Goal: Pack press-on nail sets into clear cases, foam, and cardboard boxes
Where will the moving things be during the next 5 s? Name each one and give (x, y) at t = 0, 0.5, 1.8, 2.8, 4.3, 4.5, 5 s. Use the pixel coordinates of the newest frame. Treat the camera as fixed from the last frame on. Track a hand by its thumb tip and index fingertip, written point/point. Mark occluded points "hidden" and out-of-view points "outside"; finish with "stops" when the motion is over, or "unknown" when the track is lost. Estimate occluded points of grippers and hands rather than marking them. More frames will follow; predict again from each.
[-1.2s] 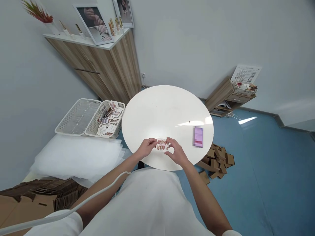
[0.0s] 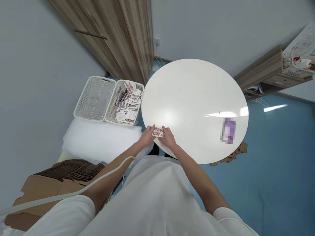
white card of press-on nails: (158, 132) (157, 132) (153, 120) stops
left hand: (155, 137)/(156, 125) (154, 138)/(153, 128) (151, 126)/(151, 118) (149, 128)/(148, 120) (124, 172)/(124, 163) (113, 172)/(114, 162) (91, 153)/(92, 144)
right hand: (160, 138)/(161, 127) (158, 138)/(165, 128) (154, 127)/(158, 120) (153, 130)/(158, 122) (130, 160)/(130, 155) (120, 163)/(122, 157) (113, 144)/(113, 139)

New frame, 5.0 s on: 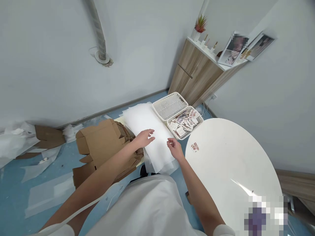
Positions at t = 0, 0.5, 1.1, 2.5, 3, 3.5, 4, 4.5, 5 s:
clear hinged plastic case: hidden hidden (163, 115) (163, 117) (165, 114) (168, 134) (186, 164) (226, 194) (238, 202)
left hand: (155, 137)/(155, 131) (157, 117)/(161, 113) (160, 116)/(163, 112) (161, 115)/(163, 114) (162, 113)/(162, 112) (165, 130)/(162, 132) (183, 158)/(179, 158) (225, 202)/(219, 195) (235, 206)/(227, 198)
right hand: (168, 143)/(167, 139) (167, 123)/(169, 113) (162, 122)/(167, 111) (163, 119)/(165, 118) (166, 117)/(168, 114) (181, 130)/(174, 127) (192, 168)/(192, 160) (237, 204)/(235, 194) (239, 211)/(236, 205)

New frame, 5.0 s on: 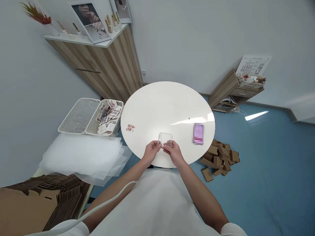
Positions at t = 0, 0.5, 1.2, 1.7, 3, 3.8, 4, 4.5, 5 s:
clear hinged plastic case: (165, 140) (162, 140) (166, 140) (162, 141) (158, 145) (161, 141) (159, 142) (162, 143) (163, 142)
left hand: (162, 145)/(161, 144) (158, 137)/(158, 134) (156, 153)/(158, 131) (159, 150)/(162, 134) (152, 150)/(155, 142) (152, 151)/(154, 145) (153, 150)/(154, 145) (155, 150)/(157, 146) (157, 151)/(158, 146)
right hand: (165, 146)/(167, 142) (169, 142)/(175, 134) (171, 142)/(175, 140) (164, 149)/(171, 135) (163, 147)/(165, 140) (167, 142)/(166, 142) (161, 152)/(166, 146) (161, 153)/(166, 148) (164, 153)/(168, 147)

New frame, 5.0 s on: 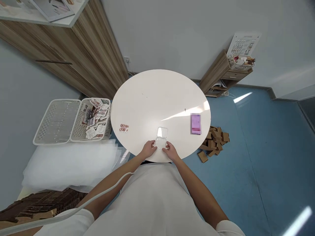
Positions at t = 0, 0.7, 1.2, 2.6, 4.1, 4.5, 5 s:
white card of press-on nails: (124, 128) (124, 128) (124, 128) (125, 128) (161, 138) (163, 133) (163, 133)
clear hinged plastic case: (161, 138) (163, 128) stops
left hand: (157, 148)/(156, 143) (160, 135)/(159, 132) (161, 137)/(158, 134) (122, 133)/(124, 125) (158, 142)/(158, 131) (160, 139)/(160, 129) (160, 139)/(161, 129)
right hand: (163, 149)/(167, 142) (166, 137)/(168, 132) (166, 139)/(167, 133) (129, 133)/(130, 125) (165, 142)/(165, 132) (165, 139)/(166, 130) (166, 139)/(166, 130)

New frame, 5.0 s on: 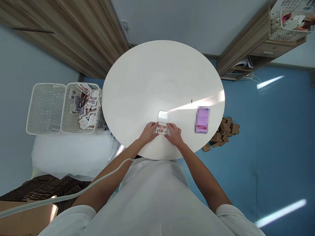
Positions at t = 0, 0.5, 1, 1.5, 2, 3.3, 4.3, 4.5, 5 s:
white card of press-on nails: (162, 129) (162, 129) (161, 130) (159, 136) (158, 142) (140, 164) (148, 154) (154, 150) (159, 147)
clear hinged plastic case: (162, 123) (162, 123) (162, 124) (159, 130) (159, 135) (141, 161) (148, 152) (155, 148) (159, 145)
left hand: (158, 134)/(160, 123) (158, 134)/(155, 123) (158, 135)/(158, 130) (154, 139)/(154, 134) (151, 144)/(151, 138) (132, 162)/(136, 153) (143, 158)/(146, 152) (148, 155)/(150, 147) (154, 152)/(153, 147)
right hand: (166, 135)/(166, 124) (165, 135)/(169, 122) (167, 136)/(168, 123) (165, 141)/(166, 129) (167, 137)/(169, 128) (150, 160)/(152, 154) (154, 159)/(158, 146) (160, 155)/(162, 143) (164, 152)/(166, 141)

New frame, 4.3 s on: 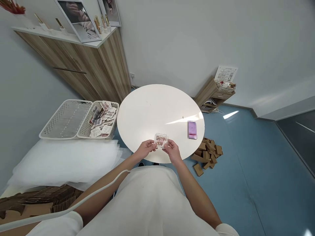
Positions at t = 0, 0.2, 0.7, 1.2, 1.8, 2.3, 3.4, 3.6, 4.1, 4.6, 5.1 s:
white card of press-on nails: (161, 141) (164, 140) (166, 140) (155, 137) (131, 132) (127, 128) (127, 124) stops
clear hinged plastic case: (161, 140) (164, 139) (166, 139) (155, 136) (130, 131) (127, 128) (127, 124) stops
left hand: (157, 145)/(157, 145) (160, 144)/(160, 142) (163, 145)/(161, 144) (150, 140)/(150, 137) (127, 135)/(126, 133) (126, 131)/(124, 129) (127, 138)/(122, 132) (127, 146)/(123, 142) (116, 166)/(113, 162) (95, 188)/(93, 181) (90, 178)/(90, 171)
right hand: (165, 145)/(166, 140) (169, 143)/(168, 138) (171, 144)/(170, 139) (160, 140)/(162, 136) (135, 134)/(137, 131) (131, 133)/(134, 128) (132, 137)/(136, 129) (136, 143)/(138, 134) (131, 158)/(128, 153) (107, 177)/(106, 173) (100, 170)/(99, 166)

